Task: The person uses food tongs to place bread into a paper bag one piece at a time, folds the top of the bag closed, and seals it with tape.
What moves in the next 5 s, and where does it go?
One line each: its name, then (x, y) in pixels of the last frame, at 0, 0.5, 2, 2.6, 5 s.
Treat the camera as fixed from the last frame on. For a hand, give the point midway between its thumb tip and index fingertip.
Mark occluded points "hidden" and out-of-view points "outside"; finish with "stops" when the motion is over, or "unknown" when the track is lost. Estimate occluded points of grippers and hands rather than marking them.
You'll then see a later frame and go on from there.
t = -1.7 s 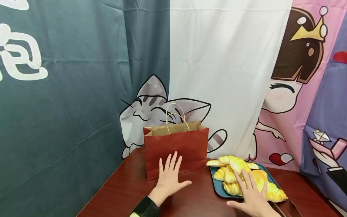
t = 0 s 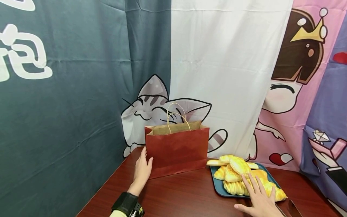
red paper bag: (177, 150) (178, 153) (184, 161) (180, 166) (198, 175)
left hand: (144, 152) (147, 160) (159, 150) (159, 154) (183, 158)
right hand: (233, 188) (234, 189) (239, 192) (244, 197) unknown

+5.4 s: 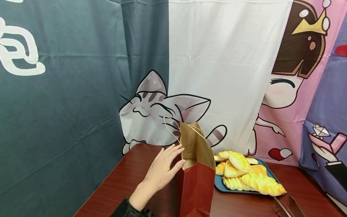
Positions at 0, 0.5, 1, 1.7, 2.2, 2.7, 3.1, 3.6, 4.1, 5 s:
metal food tongs: hidden hidden hidden (253, 177) (253, 177) (254, 176) (253, 166) (238, 158) (223, 167) (229, 165)
flat oval bread: (239, 162) (239, 162) (239, 162) (239, 162) (240, 162) (242, 159) (239, 144) (221, 130) (197, 141) (205, 141)

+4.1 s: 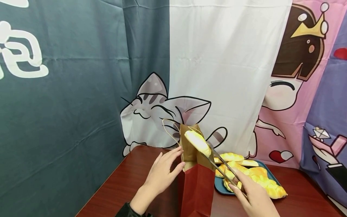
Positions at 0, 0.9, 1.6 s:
metal food tongs: (223, 169) (230, 167) (231, 166)
flat oval bread: (197, 143) (206, 143) hidden
right hand: (225, 177) (230, 177) (233, 177)

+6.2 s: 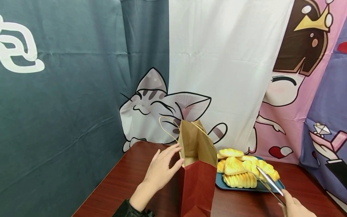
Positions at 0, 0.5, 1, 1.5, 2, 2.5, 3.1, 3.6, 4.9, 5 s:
metal food tongs: hidden (267, 181) (265, 175) (256, 169) (252, 166) (247, 167) (238, 170) (230, 175) (228, 171) (228, 171)
long twisted bread: hidden (256, 162) (251, 154) (242, 146) (235, 141) (228, 138) (217, 142) (207, 147) stops

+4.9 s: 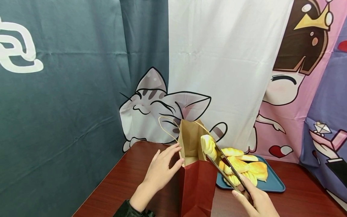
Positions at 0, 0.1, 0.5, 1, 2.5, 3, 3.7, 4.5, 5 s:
metal food tongs: (228, 171) (228, 171) (228, 171) (226, 170) (247, 173) (243, 176) (237, 180) (236, 179) (241, 178)
long twisted bread: (209, 147) (209, 147) (209, 147) (188, 162) stops
right hand: (229, 183) (229, 184) (229, 183) (230, 186) (248, 185) (245, 188) (241, 192) (238, 190) (244, 188)

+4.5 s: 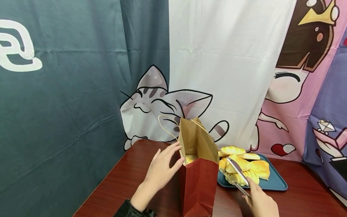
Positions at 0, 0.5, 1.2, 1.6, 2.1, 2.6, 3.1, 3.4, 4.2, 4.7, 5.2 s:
metal food tongs: (237, 178) (243, 177) (243, 177) (247, 177) (249, 178) (249, 175) (248, 173) (247, 170) (245, 163) (237, 162) (229, 167)
triangular pastry bread: (237, 164) (237, 164) (238, 164) (239, 163) (240, 163) (240, 159) (239, 157) (237, 153) (229, 138) (219, 133) (205, 137)
right hand: (240, 188) (246, 187) (247, 190) (250, 190) (252, 190) (253, 188) (251, 185) (252, 182) (248, 176) (242, 177) (230, 177)

